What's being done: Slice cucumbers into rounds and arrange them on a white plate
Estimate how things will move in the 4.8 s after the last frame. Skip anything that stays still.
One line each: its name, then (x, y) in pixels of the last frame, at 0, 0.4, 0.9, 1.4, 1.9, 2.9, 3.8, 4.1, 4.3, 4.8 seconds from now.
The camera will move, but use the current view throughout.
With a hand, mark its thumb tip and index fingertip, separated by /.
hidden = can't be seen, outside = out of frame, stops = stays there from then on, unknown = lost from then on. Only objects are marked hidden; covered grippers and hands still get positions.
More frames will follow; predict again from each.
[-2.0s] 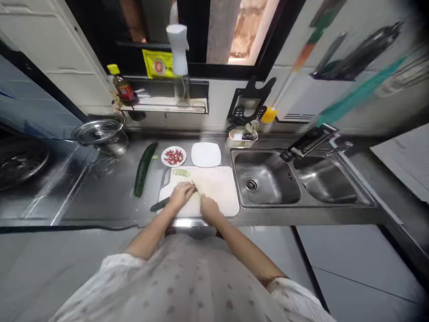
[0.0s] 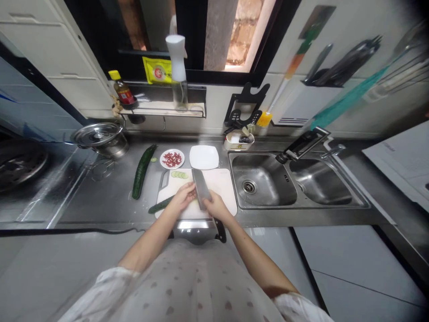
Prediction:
round cucumber slice: hidden (194, 191) (191, 182) (186, 177) stops
left hand: (196, 184)/(196, 182) (195, 182)/(196, 182) (192, 180)/(188, 179) (185, 178)/(182, 175) (182, 174)/(183, 172) (181, 172)/(182, 170) (186, 189)/(186, 188) (189, 189)/(190, 187) stops

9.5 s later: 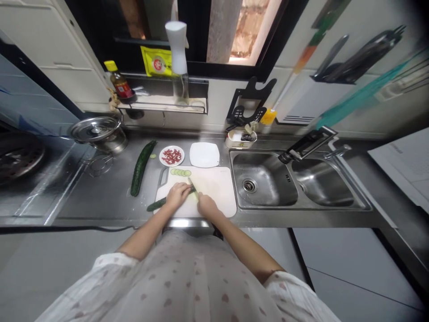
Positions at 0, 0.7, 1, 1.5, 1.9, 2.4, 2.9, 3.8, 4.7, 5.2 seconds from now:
kitchen cleaver with black handle: (196, 192) (196, 194) (195, 192) (195, 193) (196, 193) (197, 196) (193, 190) (194, 189) (206, 194) (205, 191)
left hand: (190, 189)/(192, 188) (189, 189)/(192, 187) (190, 189)/(192, 187) (190, 189)/(192, 187) (189, 189)/(190, 183) (189, 189)/(191, 187) (190, 189)/(191, 188) (190, 188)/(192, 188) (189, 187)/(191, 186) (179, 181)/(181, 178)
right hand: (202, 201)/(199, 196) (202, 203)/(198, 199) (200, 201)/(197, 196) (201, 203)/(198, 199) (201, 202)/(198, 198) (202, 206)/(199, 202) (199, 198)/(196, 195) (197, 195)/(195, 192) (212, 201)/(209, 198) (216, 197)/(212, 189)

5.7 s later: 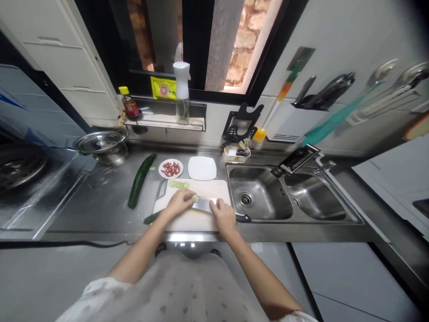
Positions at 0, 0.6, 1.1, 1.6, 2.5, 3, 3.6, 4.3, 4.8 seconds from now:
kitchen cleaver with black handle: (206, 206) (214, 211) (214, 209) (215, 209) (215, 201) (208, 198) (196, 201) stops
round cucumber slice: (196, 198) (191, 192) (189, 185) stops
left hand: (195, 199)/(196, 195) (188, 192)/(188, 191) (186, 185)/(187, 185) (186, 185)/(188, 184) (180, 193)/(182, 192) (181, 200)/(182, 199) (187, 201)/(189, 200) stops
right hand: (215, 208)/(211, 202) (225, 219)/(221, 211) (224, 219)/(221, 211) (225, 220)/(221, 211) (220, 209)/(218, 206) (210, 206)/(207, 208) (201, 208)/(200, 207) (199, 209)/(197, 207) (197, 208)/(196, 204)

